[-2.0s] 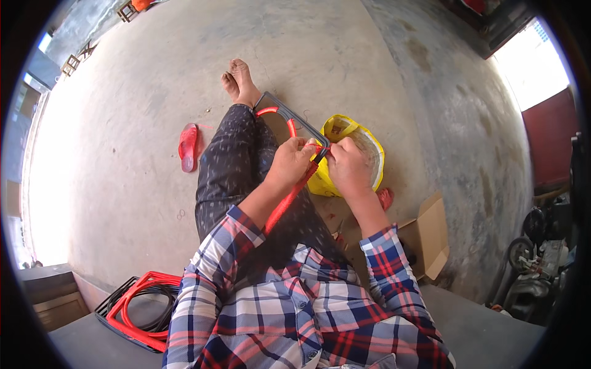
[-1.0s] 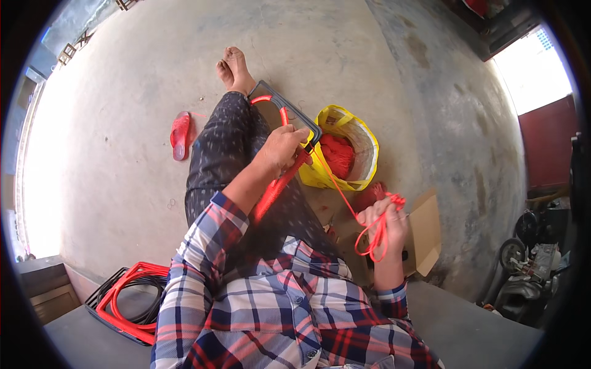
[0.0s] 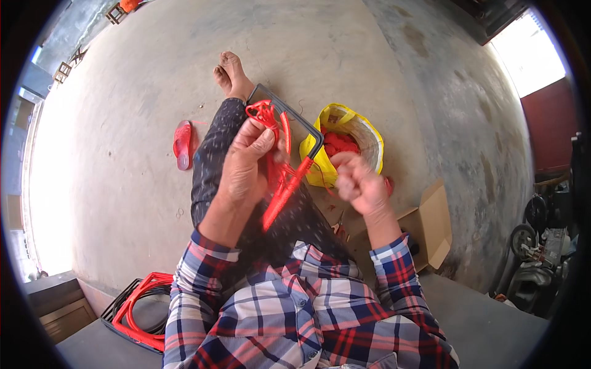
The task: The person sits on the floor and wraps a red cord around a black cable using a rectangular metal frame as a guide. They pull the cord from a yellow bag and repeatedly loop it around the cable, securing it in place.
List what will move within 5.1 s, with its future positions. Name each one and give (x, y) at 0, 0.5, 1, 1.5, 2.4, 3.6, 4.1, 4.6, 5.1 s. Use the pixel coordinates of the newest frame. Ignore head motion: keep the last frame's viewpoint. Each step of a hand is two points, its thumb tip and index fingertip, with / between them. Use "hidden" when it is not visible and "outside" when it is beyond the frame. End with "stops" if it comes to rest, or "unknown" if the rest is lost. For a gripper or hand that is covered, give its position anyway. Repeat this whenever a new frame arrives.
bundle of red cord: (270, 134) (324, 153) (407, 206) (356, 188) (330, 151) (370, 215) (290, 152) (286, 140) (334, 145)
left hand: (275, 133)/(278, 126) (300, 141)/(298, 134) (308, 152)/(310, 160) (315, 167)/(317, 153) (300, 130)/(306, 138) (300, 148)/(293, 149) (293, 149)/(304, 148) (282, 137)/(292, 132) (302, 141)/(299, 136)
right hand: (357, 158)/(337, 164) (330, 161)/(333, 150) (413, 182)/(412, 183) (340, 189)/(344, 185) (334, 158)/(333, 144) (371, 208)/(368, 216) (347, 174)/(330, 185) (330, 140)/(328, 133) (348, 151)/(345, 134)

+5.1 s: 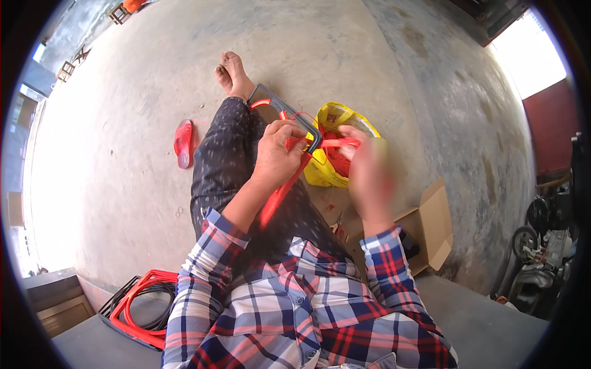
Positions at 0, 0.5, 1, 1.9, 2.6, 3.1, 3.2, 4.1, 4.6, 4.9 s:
bundle of red cord: (334, 143) (394, 196) (335, 200) (321, 149) (401, 214) (345, 197) (343, 194) (321, 177) (318, 179) (306, 173)
left hand: (302, 139)/(299, 134) (310, 146)/(311, 152) (313, 145)/(315, 151) (298, 130)/(299, 138) (310, 137)/(307, 140) (334, 197)/(333, 194) (331, 195)/(330, 185) (334, 189)/(336, 178) (310, 170)/(320, 163) (292, 152)/(302, 153)
right hand: (348, 149)/(346, 132) (403, 178)/(403, 173) (327, 198)/(329, 197) (315, 152)/(319, 134) (399, 208)/(390, 216) (365, 184)/(345, 203) (356, 179)/(335, 193) (344, 188)/(332, 191) (338, 192)/(319, 188) (340, 187)/(319, 182)

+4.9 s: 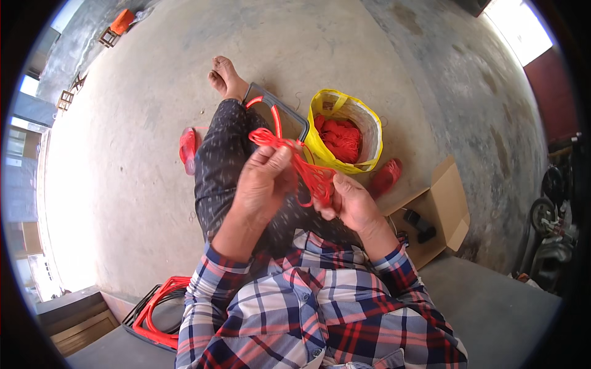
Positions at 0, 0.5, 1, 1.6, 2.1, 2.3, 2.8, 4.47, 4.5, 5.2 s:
bundle of red cord: (300, 164) (291, 134) (358, 149) (290, 298) (327, 143) (306, 149) (364, 155) (312, 127) (320, 125) (286, 279)
left hand: (282, 145)/(293, 144) (284, 131)/(289, 120) (302, 139)/(306, 142) (312, 151)/(312, 141) (294, 120)/(298, 128) (295, 124)/(296, 132) (298, 122)/(300, 131) (295, 131)/(292, 123) (295, 133)/(292, 125) (309, 151)/(309, 140)
right hand: (338, 175)/(317, 172) (309, 141)/(309, 129) (369, 148)/(364, 134) (309, 279)/(311, 262) (334, 142)/(333, 138) (313, 139)/(314, 131) (381, 134)/(364, 140) (326, 136)/(326, 129) (334, 135)/(333, 130) (287, 275)/(295, 259)

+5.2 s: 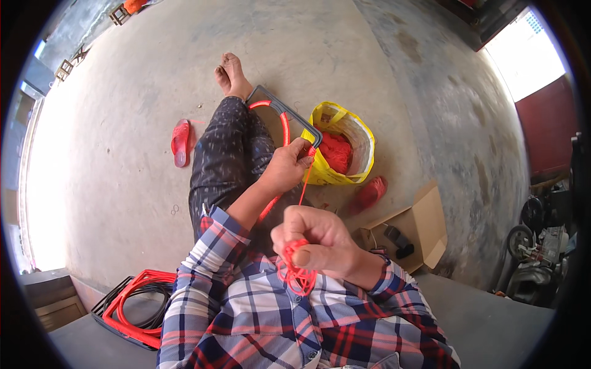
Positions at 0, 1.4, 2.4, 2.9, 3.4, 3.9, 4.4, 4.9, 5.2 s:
bundle of red cord: (297, 266) (398, 183) (286, 125) (300, 141) (360, 224) (361, 241) (302, 142) (429, 173) (391, 214)
left hand: (309, 156)/(311, 146) (308, 132)/(306, 137) (288, 132)/(298, 123) (300, 144)/(300, 135) (309, 159)/(308, 147) (304, 136)/(302, 134) (293, 120)/(299, 130) (308, 129)/(309, 139) (305, 134)/(304, 134)
right hand: (303, 259)/(304, 248) (406, 170)/(394, 172) (354, 147)/(337, 144) (314, 148)/(314, 133) (371, 207)/(364, 212) (344, 237)/(349, 225) (316, 145)/(316, 135) (440, 161)/(428, 164) (396, 211)/(391, 218)

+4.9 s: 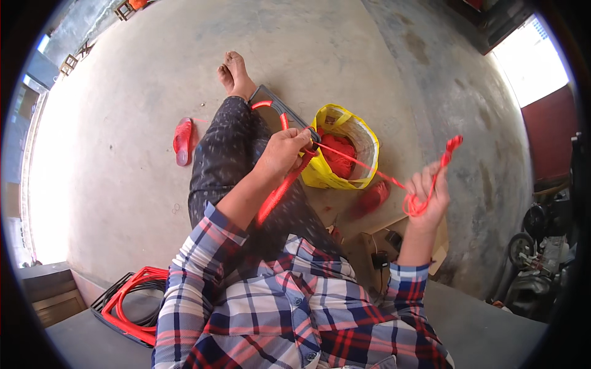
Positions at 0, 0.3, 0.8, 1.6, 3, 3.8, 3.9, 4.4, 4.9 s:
bundle of red cord: (432, 183) (392, 221) (336, 217) (362, 172) (310, 149) (352, 210) (350, 202) (291, 134) (362, 160)
left hand: (310, 133)/(310, 143) (307, 138)/(306, 138) (336, 200)/(333, 199) (312, 165)/(310, 157) (301, 128)/(304, 138) (295, 143)/(295, 155) (308, 169)/(305, 170) (286, 137)/(286, 135) (309, 170)/(307, 166)
right hand: (444, 170)/(431, 173) (397, 218)/(392, 225) (352, 195)/(330, 208) (352, 176)/(349, 166) (315, 153)/(320, 135) (356, 204)/(352, 213) (358, 195)/(350, 207) (335, 154)/(331, 144) (364, 168)/(360, 154)

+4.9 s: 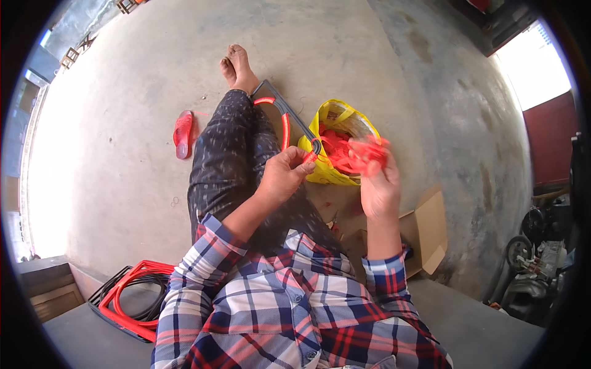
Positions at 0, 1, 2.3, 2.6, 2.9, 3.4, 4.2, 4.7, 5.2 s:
black metal frame with red-wrapped ring: (291, 112) (292, 112) (289, 113) (292, 111) (292, 111) (292, 112) (293, 125) (285, 118) (289, 122)
bundle of red cord: (366, 155) (321, 149) (422, 206) (324, 193) (276, 124) (389, 166) (363, 182) (323, 218) (305, 161)
left hand: (311, 164)/(310, 160) (301, 137)/(302, 144) (302, 142)/(303, 147) (325, 180)/(328, 183) (274, 125)/(274, 122) (313, 160)/(314, 162) (310, 179)/(309, 177) (320, 166)/(311, 148) (295, 146)/(297, 155)
right hand: (368, 163)/(364, 149) (323, 152)/(323, 147) (428, 196)/(419, 197) (337, 182)/(309, 196) (348, 146)/(341, 138) (400, 167)/(394, 158) (346, 189)/(348, 185) (322, 231)/(321, 219) (319, 167)/(316, 154)

